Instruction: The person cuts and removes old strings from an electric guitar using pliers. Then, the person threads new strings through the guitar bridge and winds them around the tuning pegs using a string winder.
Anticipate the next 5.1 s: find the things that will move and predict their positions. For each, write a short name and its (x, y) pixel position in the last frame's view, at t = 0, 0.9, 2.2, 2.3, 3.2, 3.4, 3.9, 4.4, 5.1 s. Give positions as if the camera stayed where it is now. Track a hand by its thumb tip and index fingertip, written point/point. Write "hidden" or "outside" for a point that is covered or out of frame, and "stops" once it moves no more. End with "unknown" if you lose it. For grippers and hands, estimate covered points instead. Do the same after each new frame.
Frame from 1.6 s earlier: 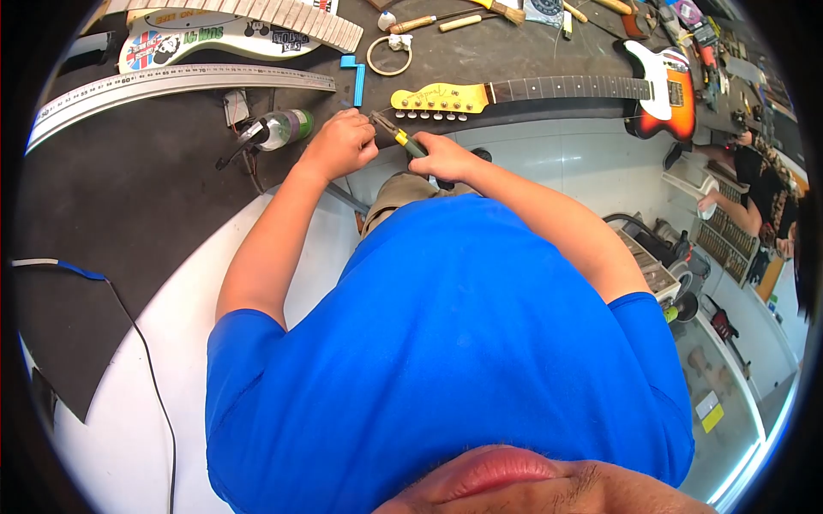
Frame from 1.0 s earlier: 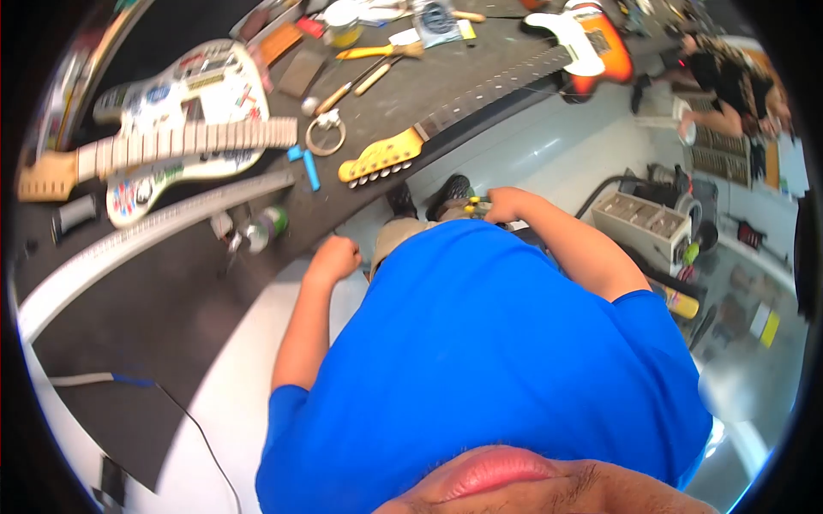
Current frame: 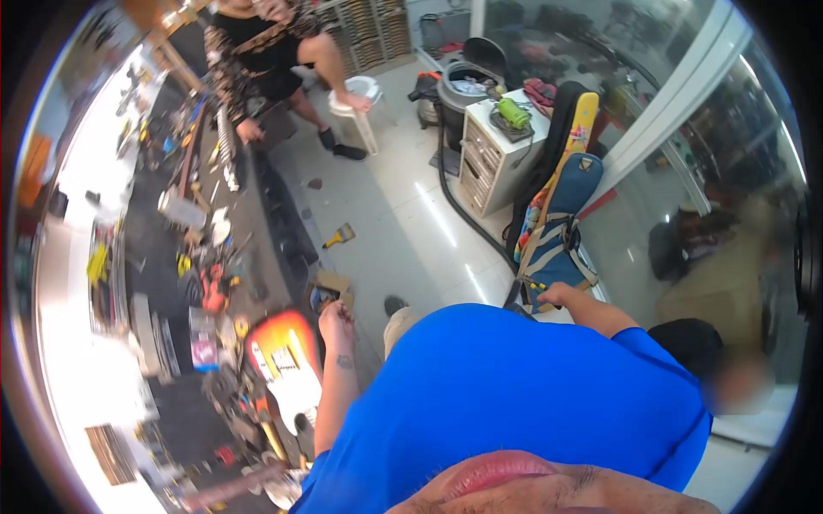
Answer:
yellow and green cutting pliers: (535, 289) (478, 259) (249, 270) (247, 246) (202, 296) stops
thin metal guitar string: (353, 450) (353, 450) (353, 450) (353, 450) (320, 379) (329, 390) (302, 405) (334, 389) (290, 403)
left hand: (338, 303)/(341, 303) (443, 48)/(440, 52) (314, 343)/(313, 342) (316, 364)/(315, 363) (433, 327)/(442, 326) (444, 322)/(451, 320) (384, 399)/(386, 401) (382, 373)/(384, 375) (418, 299)/(428, 301)
right hand: (537, 303)/(552, 303) (467, 325)/(461, 339) (275, 274)/(273, 250) (264, 253)/(273, 228) (272, 352)/(262, 365) (280, 355)/(278, 363) (270, 396)/(270, 397) (274, 346)/(267, 367) (248, 408)/(252, 407)

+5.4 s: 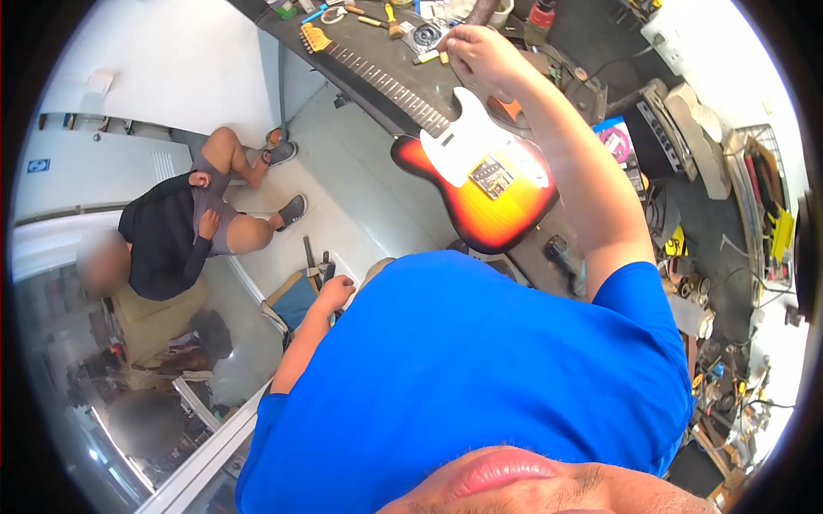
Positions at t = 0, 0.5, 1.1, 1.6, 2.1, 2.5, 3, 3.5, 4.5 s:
thin metal guitar string: (453, 71) (444, 80) (454, 66) (442, 25) (426, 142) (463, 165) (377, 52) (345, 39) (338, 47)
left hand: (355, 289)/(352, 285) (324, 298)/(324, 301) (286, 181)/(291, 182) (278, 221)/(277, 223) (358, 161)/(361, 160) (323, 214)/(323, 212) (302, 225)/(303, 217) (284, 144)/(286, 144) (268, 144)/(268, 148)
right hand: (447, 43)/(440, 51) outside outside (442, 36)/(456, 37) (490, 197)/(498, 194) (491, 189)/(496, 187) (391, 76)/(397, 71) (323, 31)/(330, 31) (308, 35)/(313, 34)

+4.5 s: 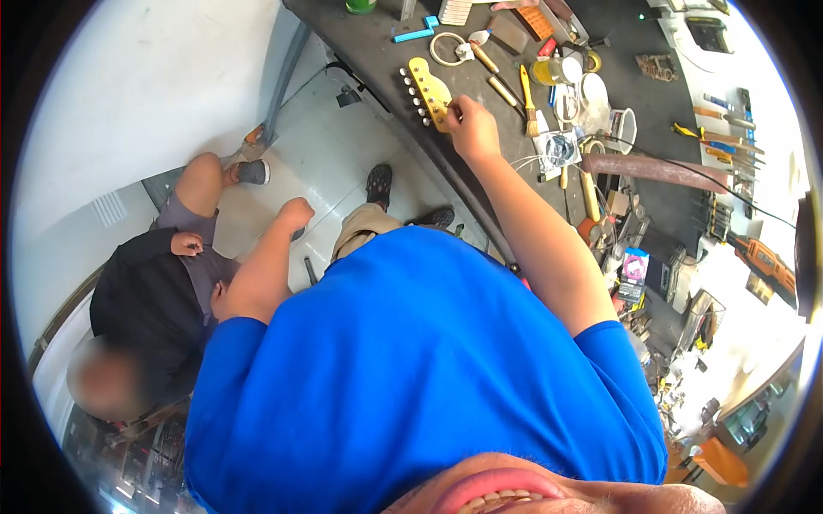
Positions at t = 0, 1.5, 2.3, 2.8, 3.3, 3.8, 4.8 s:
sunburst electric guitar: (435, 100) (435, 100) (435, 100) (435, 100) (435, 100) (435, 100) (515, 265)
blue plastic string winder: (415, 33) (415, 33) (415, 33) (415, 33) (415, 33) (430, 24) (391, 154)
thin metal guitar string: (451, 112) (445, 121) (444, 126) (485, 176) (498, 201) (498, 201) (441, 121)
left hand: (310, 212)/(305, 212) (332, 214)/(328, 213) (324, 219)/(318, 219) (382, 133)/(380, 128) (558, 146)/(556, 135) (425, 32)/(420, 25) (391, 163)/(389, 152)
right hand: (450, 113)/(453, 111) (446, 127)/(448, 125) (446, 131)/(447, 125) (526, 214)/(536, 202) (519, 330)/(520, 328) (566, 264)/(568, 259) (446, 133)/(444, 130)

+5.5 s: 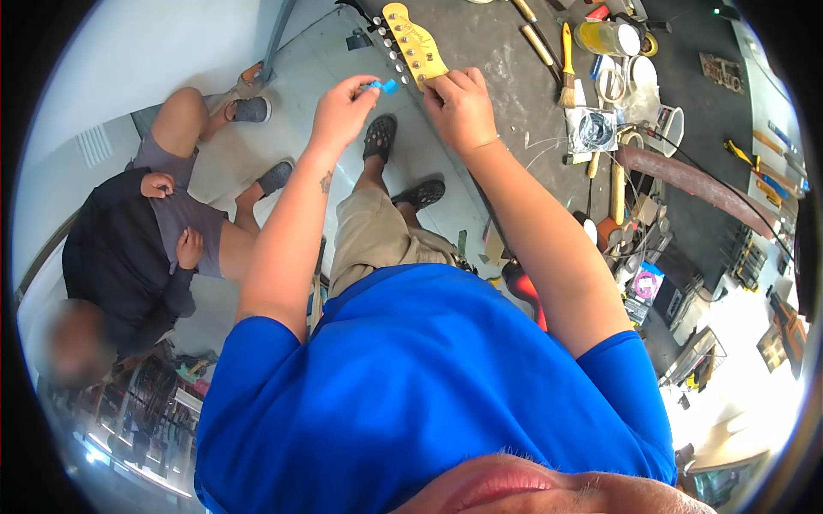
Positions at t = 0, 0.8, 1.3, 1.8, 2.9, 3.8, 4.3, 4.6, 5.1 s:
blue plastic string winder: (382, 87) (400, 79) (402, 88) (400, 83) (404, 86) (402, 86) (394, 79) stops
thin metal guitar string: (427, 85) (424, 78) (431, 87) (431, 83) (519, 215) (439, 82) (512, 226) (509, 228) (505, 220)
left hand: (374, 92)/(377, 84) (392, 73)/(394, 73) (394, 97)/(399, 99) (392, 88)/(397, 94) (400, 100)/(400, 104) (396, 96)/(398, 99) (385, 82)/(388, 87) (385, 93)/(395, 90) (378, 88)/(392, 91)

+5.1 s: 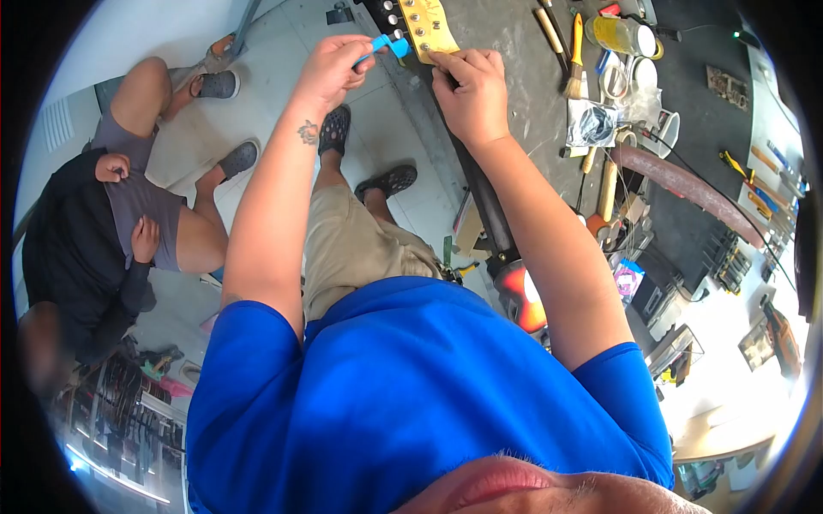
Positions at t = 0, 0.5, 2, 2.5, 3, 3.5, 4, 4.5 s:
sunburst electric guitar: (514, 263) (517, 261) (514, 262) (516, 262) (519, 267) (557, 233) (566, 235) (531, 253)
blue plastic string winder: (387, 45) (396, 51) (398, 58) (397, 55) (394, 55) (390, 53) (389, 52) (392, 44)
thin metal guitar string: (495, 212) (484, 203) (487, 209) (435, 64) (433, 63) (437, 60) (437, 62) (447, 67)
left hand: (372, 53)/(387, 58) (382, 59)/(390, 69) (386, 66)/(388, 78) (386, 61)/(386, 75) (385, 66)/(384, 73) (379, 63)/(376, 65) (378, 55)/(377, 60) (373, 45)/(385, 51)
right hand: (442, 75)/(432, 59) (440, 72)/(433, 56) (439, 72)/(430, 61) (438, 73)/(432, 60) (443, 75)/(434, 60) (446, 75)/(435, 60) (446, 77)/(436, 63) (453, 78)/(447, 68)

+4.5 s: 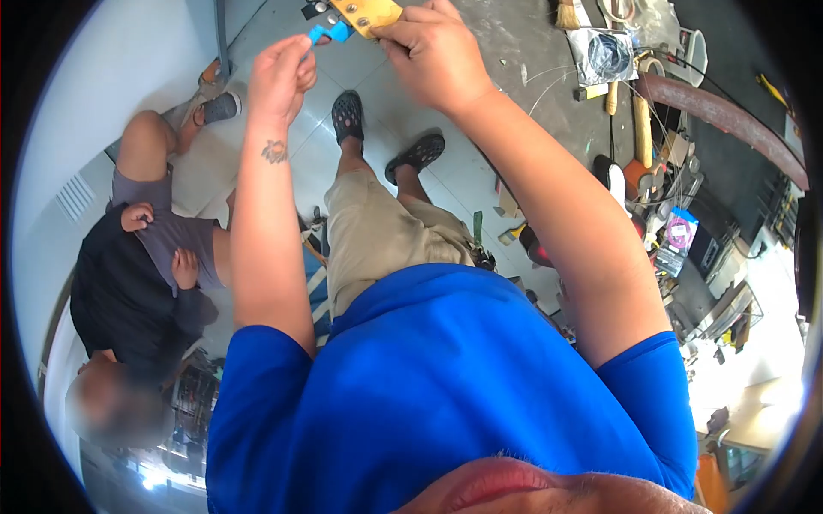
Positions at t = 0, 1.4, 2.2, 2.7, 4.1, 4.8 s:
blue plastic string winder: (328, 32) (330, 33) (351, 40) (339, 46) (343, 43) (333, 32)
thin metal guitar string: (382, 36) (385, 38) (495, 163) (397, 41) stops
left hand: (307, 42)/(325, 41) (314, 44)/(335, 47) (339, 46)/(349, 49) (330, 63)/(336, 52) (331, 56)/(341, 65) (310, 40)/(321, 43)

